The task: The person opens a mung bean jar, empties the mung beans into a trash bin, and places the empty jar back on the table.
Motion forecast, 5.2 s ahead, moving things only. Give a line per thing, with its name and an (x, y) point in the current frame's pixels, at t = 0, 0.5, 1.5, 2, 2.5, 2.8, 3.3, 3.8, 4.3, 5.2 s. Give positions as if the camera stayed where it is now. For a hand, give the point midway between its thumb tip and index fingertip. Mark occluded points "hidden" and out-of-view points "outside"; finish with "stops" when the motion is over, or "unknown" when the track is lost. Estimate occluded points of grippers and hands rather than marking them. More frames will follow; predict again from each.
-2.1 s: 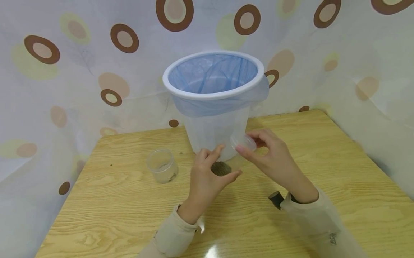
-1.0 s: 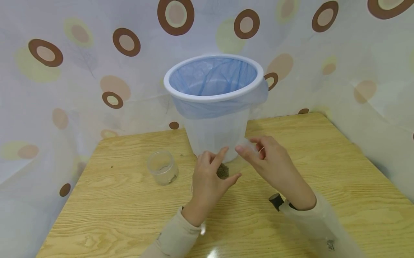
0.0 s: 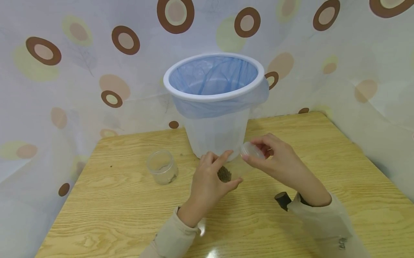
clear mung bean jar: (230, 170) (229, 175) (232, 186) (233, 190) (230, 186) (225, 180) (224, 177) (220, 175) (219, 174) (211, 170)
small clear plastic lid: (253, 152) (252, 158) (255, 170) (261, 173) (262, 162) (259, 156) (257, 151) (256, 154) (254, 164) (246, 174)
left hand: (241, 166) (241, 171) (245, 179) (246, 182) (242, 177) (236, 173) (234, 167) (231, 169) (230, 168) (222, 163)
right hand: (249, 150) (248, 158) (254, 171) (261, 173) (261, 161) (256, 154) (255, 149) (256, 153) (255, 161) (248, 171)

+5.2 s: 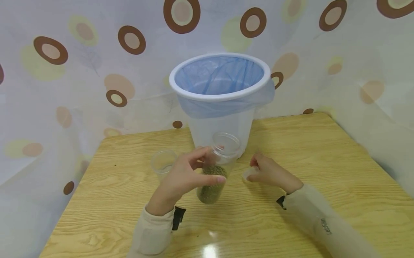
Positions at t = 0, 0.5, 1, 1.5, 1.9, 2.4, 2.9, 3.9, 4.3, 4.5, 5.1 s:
clear mung bean jar: (217, 170) (216, 169) (216, 169) (215, 169) (216, 169) (217, 170) (219, 170) (201, 159) (184, 145) (176, 138) (161, 111)
left hand: (228, 163) (225, 167) (221, 170) (220, 171) (222, 171) (224, 171) (229, 160) (214, 151) (199, 139) (192, 130) (179, 106)
right hand: (252, 171) (251, 171) (250, 171) (251, 172) (252, 175) (254, 176) (254, 177) (258, 161) (267, 144) (276, 131) (290, 94)

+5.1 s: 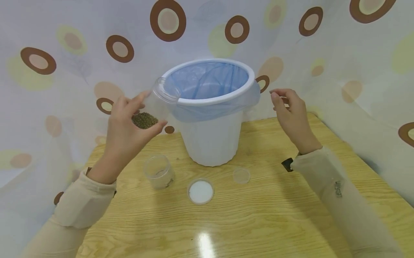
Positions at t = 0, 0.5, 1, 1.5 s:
clear mung bean jar: (149, 115) (149, 102) (150, 89) (153, 80)
left hand: (167, 110) (166, 97) (168, 84) (172, 76)
right hand: (273, 95) (261, 78) (256, 68) (252, 66)

